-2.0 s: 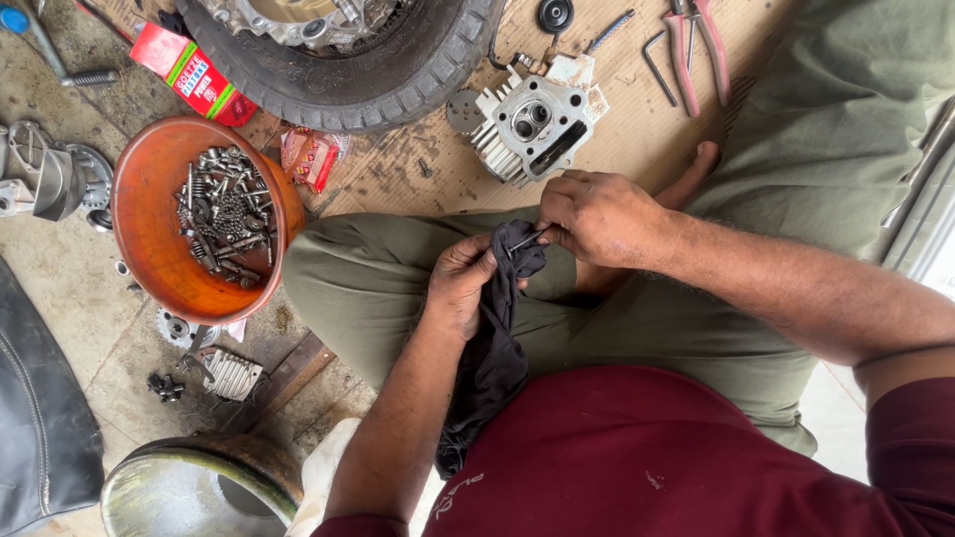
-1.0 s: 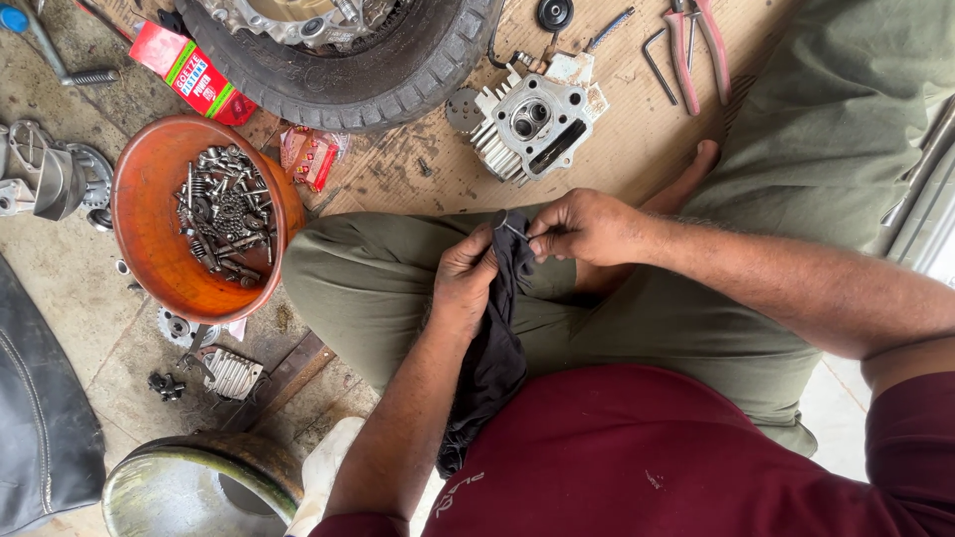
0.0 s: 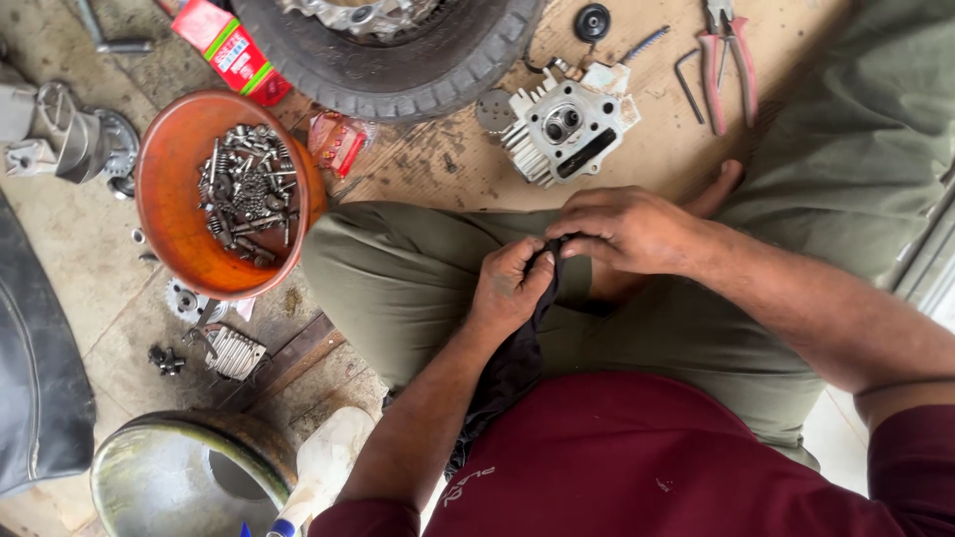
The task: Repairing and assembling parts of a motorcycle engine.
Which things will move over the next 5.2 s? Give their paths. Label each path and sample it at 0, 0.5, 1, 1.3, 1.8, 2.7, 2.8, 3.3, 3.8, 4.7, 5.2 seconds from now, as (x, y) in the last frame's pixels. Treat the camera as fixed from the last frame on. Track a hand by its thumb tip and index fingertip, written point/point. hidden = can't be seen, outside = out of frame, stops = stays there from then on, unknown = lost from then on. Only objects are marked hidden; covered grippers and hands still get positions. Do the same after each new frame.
black cloth rag: (510, 358) (530, 322) (544, 320) (532, 316) (536, 321) (528, 333) (527, 334) (507, 347) (534, 328) stops
steel engine valve: (576, 217) (599, 208) (613, 194) (622, 185) (610, 200) (591, 225) (592, 225) (585, 183) (582, 189) (566, 181) (573, 181)
left hand: (551, 257)/(548, 258) (537, 245)/(545, 241) (566, 257)/(577, 257) (543, 246)/(553, 245) (554, 254)/(563, 257) (555, 254)/(563, 255) (554, 254)/(561, 255) (542, 256)/(551, 236) (556, 235)/(552, 191) (534, 183)/(530, 203) (559, 201)/(542, 197)
right hand: (570, 258)/(553, 232) (622, 214)/(604, 188) (591, 275)/(576, 248) (637, 206)/(620, 176) (590, 267)/(576, 242) (597, 246)/(581, 221) (600, 242)/(583, 218) (620, 184)/(607, 159) (614, 196)/(603, 165) (603, 195)/(582, 157) (605, 191)/(582, 154)

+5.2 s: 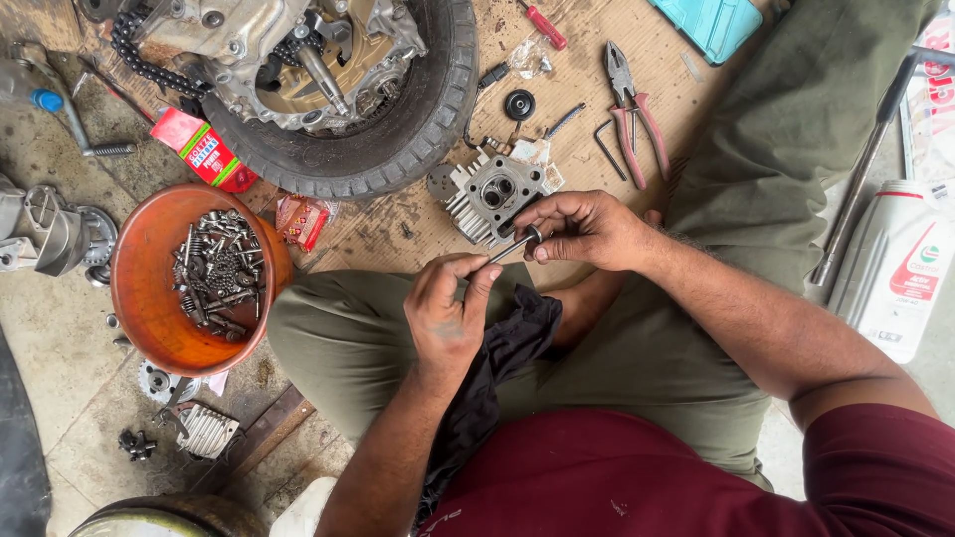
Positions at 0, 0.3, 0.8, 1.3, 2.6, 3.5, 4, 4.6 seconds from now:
black cloth rag: (483, 380) (483, 380) (483, 380) (483, 380) (483, 380) (492, 389) (496, 387) (504, 379)
steel engine valve: (510, 249) (521, 252) (522, 253) (511, 259) (513, 266) (728, 141) (721, 103) (712, 60)
left hand: (496, 268)/(482, 265) (510, 277)/(498, 271) (510, 280)/(508, 275) (495, 279)/(478, 279) (502, 280)/(489, 279) (544, 314)/(538, 293) (541, 311)/(534, 291) (540, 307)/(535, 286)
right hand: (542, 255)/(519, 225) (542, 259)/(517, 228) (544, 261)/(518, 230) (540, 267)/(513, 238) (547, 266)/(527, 247) (715, 89)/(705, 74) (635, 131)/(641, 113) (706, 35)/(704, 27)

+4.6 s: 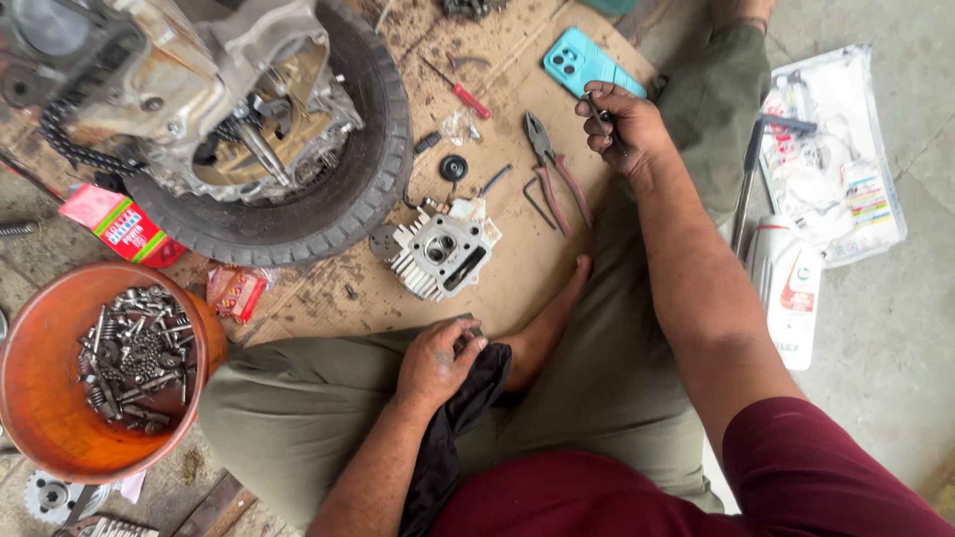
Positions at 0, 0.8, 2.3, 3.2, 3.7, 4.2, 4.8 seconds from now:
black cloth rag: (455, 418) (472, 391) (451, 417) (439, 434) stops
steel engine valve: (600, 116) hidden (511, 33) (511, 33) (511, 33) (511, 33) hidden
steel engine valve: (616, 140) hidden (495, 31) (495, 31) (495, 31) (495, 31) hidden
left hand: (482, 340)/(475, 321) (484, 342)/(477, 326) (476, 329)/(469, 317) (466, 298)/(394, 239) (461, 300)/(388, 233) (465, 303)/(383, 240) (426, 264)/(363, 237)
right hand: (592, 97)/(589, 91) (566, 3)/(571, 8) (521, 118)/(513, 103) (489, 286)/(464, 207) (565, 157)/(561, 145) (622, 121)/(627, 116) (611, 123)/(631, 110)

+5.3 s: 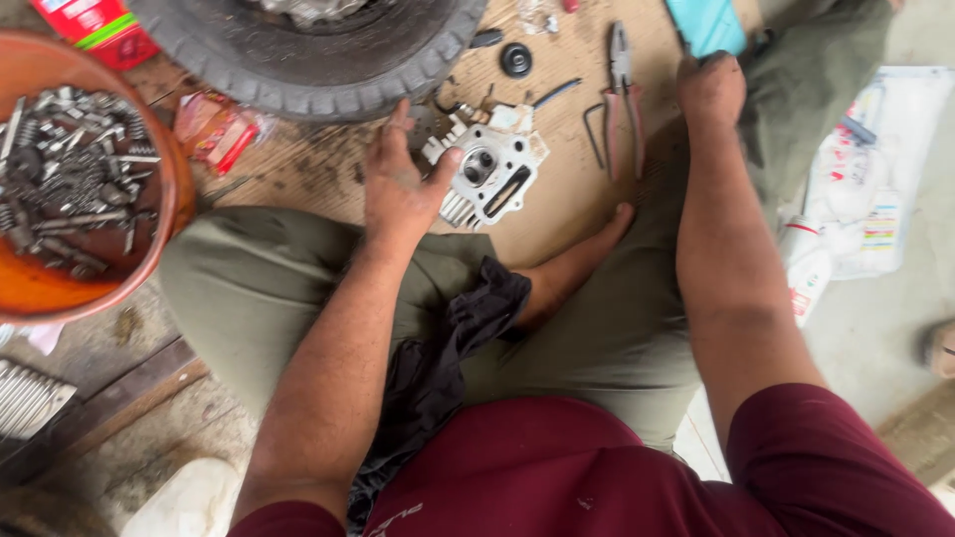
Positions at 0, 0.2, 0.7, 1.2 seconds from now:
small grey sandpaper strip: (614, 116) (591, 135) (526, 190) (535, 180)
left hand: (458, 158)/(401, 103) (462, 155)/(422, 105) (513, 192)/(508, 173) (534, 202)/(515, 187)
right hand: (692, 61)/(701, 68) (660, 85)/(654, 82) (553, 197)/(550, 165) (552, 170)/(541, 189)

